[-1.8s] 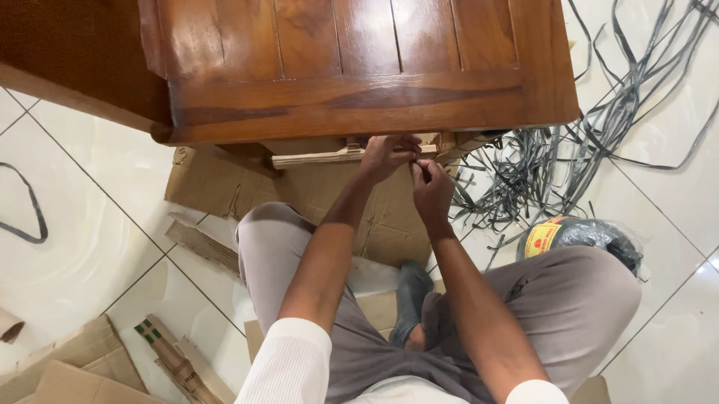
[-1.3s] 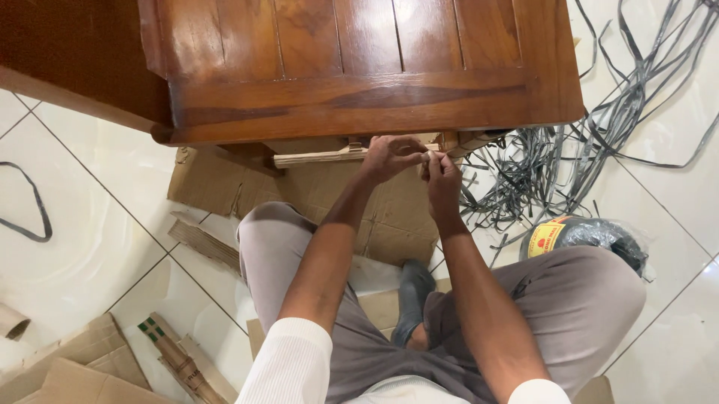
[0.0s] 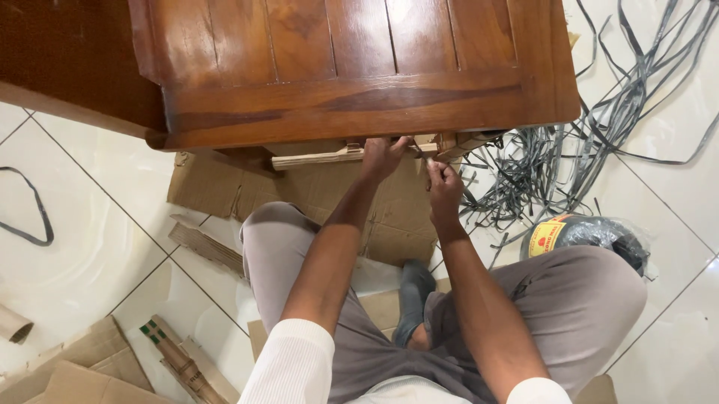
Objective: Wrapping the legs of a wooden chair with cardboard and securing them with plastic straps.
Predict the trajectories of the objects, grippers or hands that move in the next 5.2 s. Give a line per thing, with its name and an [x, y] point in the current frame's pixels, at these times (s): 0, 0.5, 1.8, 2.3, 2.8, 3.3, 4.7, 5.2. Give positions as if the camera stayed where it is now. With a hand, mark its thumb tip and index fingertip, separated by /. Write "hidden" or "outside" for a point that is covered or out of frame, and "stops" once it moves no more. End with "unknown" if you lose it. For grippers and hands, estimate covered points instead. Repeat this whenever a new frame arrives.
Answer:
left hand: [411, 137]/[404, 130] [405, 135]/[398, 127] [416, 154]/[421, 142] [418, 152]/[416, 143] [420, 152]/[420, 144] [420, 150]/[419, 143] [422, 149]/[417, 144] [419, 144]/[409, 146]
right hand: [432, 161]/[426, 166] [428, 169]/[425, 175] [422, 152]/[423, 151] [430, 151]/[429, 155] [428, 153]/[430, 151] [424, 155]/[427, 152] [426, 158]/[422, 154] [425, 166]/[421, 169]

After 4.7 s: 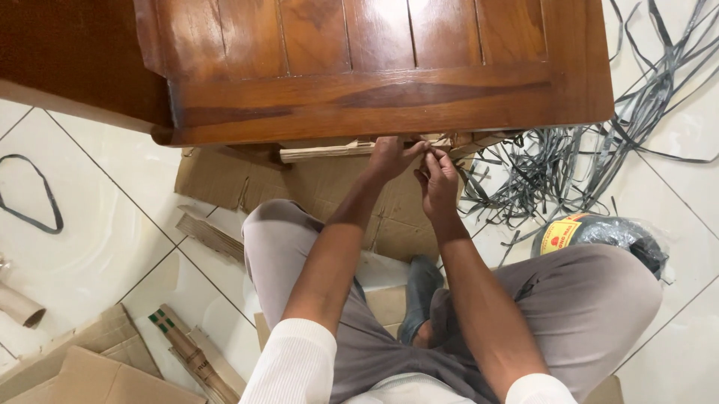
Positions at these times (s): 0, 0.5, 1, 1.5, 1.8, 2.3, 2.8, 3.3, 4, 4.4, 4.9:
long dark plastic strap: hidden hidden hidden hidden hidden hidden hidden [516, 190] [421, 204] [408, 189] [415, 184]
left hand: [426, 145]/[422, 139] [424, 139]/[413, 141] [423, 137]/[414, 126] [423, 149]/[415, 139] [422, 151]/[412, 137] [437, 197]/[427, 168] [427, 254]/[430, 237] [426, 250]/[427, 231] [426, 184]/[417, 190] [399, 160]/[394, 170] [418, 187]/[410, 186]
right hand: [431, 154]/[426, 150] [430, 162]/[425, 165] [424, 171]/[422, 176] [417, 193]/[410, 191] [420, 209]/[417, 208] [470, 205]/[473, 205] [532, 188]/[530, 187] [520, 191]/[515, 190] [421, 220]/[428, 216] [422, 220]/[425, 220] [430, 198]/[421, 192]

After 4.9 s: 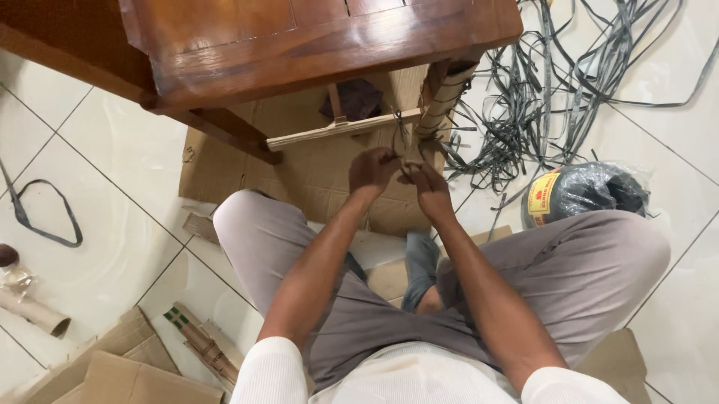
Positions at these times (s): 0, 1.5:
long dark plastic strap: [399, 158] [441, 181]
left hand: [401, 159]/[394, 161] [406, 174]/[403, 161]
right hand: [414, 170]/[406, 165] [479, 194]/[489, 192]

